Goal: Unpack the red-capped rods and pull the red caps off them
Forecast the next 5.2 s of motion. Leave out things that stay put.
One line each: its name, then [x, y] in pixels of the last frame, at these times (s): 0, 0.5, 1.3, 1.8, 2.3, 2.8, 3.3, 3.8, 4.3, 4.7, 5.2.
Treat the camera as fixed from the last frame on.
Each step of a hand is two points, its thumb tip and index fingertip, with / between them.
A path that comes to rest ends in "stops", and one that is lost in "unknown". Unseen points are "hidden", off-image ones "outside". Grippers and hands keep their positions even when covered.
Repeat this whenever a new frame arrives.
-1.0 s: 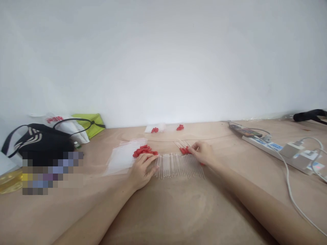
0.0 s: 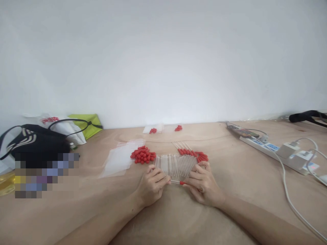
clear glass rod: [174, 182] [155, 160] hidden hidden hidden hidden hidden hidden hidden hidden hidden
red cap: [182, 183] [206, 149] hidden hidden hidden hidden hidden hidden hidden hidden hidden
clear glass rod: hidden hidden hidden hidden [180, 147] [174, 176] [173, 180] [174, 180] [167, 153] [174, 159] hidden
red cap: hidden hidden hidden hidden hidden [184, 176] [182, 182] [186, 181] [205, 149] [200, 157] hidden
left hand: [165, 177]/[167, 181] [154, 161]/[158, 158] [162, 186]/[161, 161] [161, 176]/[159, 159] [155, 164]/[153, 151] [168, 176]/[170, 177] [167, 177]/[167, 181] [161, 175]/[165, 178] [163, 159]/[169, 154] [177, 168]/[178, 170] [187, 180]/[179, 171]
right hand: [187, 183]/[186, 185] [206, 153]/[205, 150] [203, 151]/[202, 153] [190, 152]/[193, 155] [188, 151]/[187, 153] [181, 179]/[180, 176] [184, 183]/[184, 185] [190, 179]/[190, 182] [206, 152]/[207, 151] [200, 156]/[202, 158] [197, 157]/[201, 159]

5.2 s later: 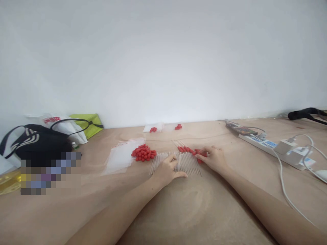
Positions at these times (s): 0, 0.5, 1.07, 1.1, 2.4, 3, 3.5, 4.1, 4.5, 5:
clear glass rod: hidden hidden hidden hidden [177, 179] [168, 154] [172, 160] hidden hidden hidden
red cap: hidden hidden hidden hidden [184, 179] [199, 148] [200, 156] hidden hidden hidden
left hand: [187, 177]/[179, 168] [170, 174]/[171, 171] [160, 171]/[163, 171] [160, 171]/[163, 171] [175, 177]/[174, 181] [165, 161]/[170, 155] [174, 164]/[176, 167] [180, 171]/[179, 166] [165, 175]/[169, 171] [161, 174]/[166, 172]
right hand: [197, 155]/[200, 156] [197, 151]/[198, 154] [179, 147]/[181, 146] [179, 147]/[181, 146] [188, 181]/[186, 182] [202, 150]/[198, 148] [200, 155]/[202, 156] [198, 157]/[201, 159] [199, 152]/[198, 154] [181, 147]/[183, 147]

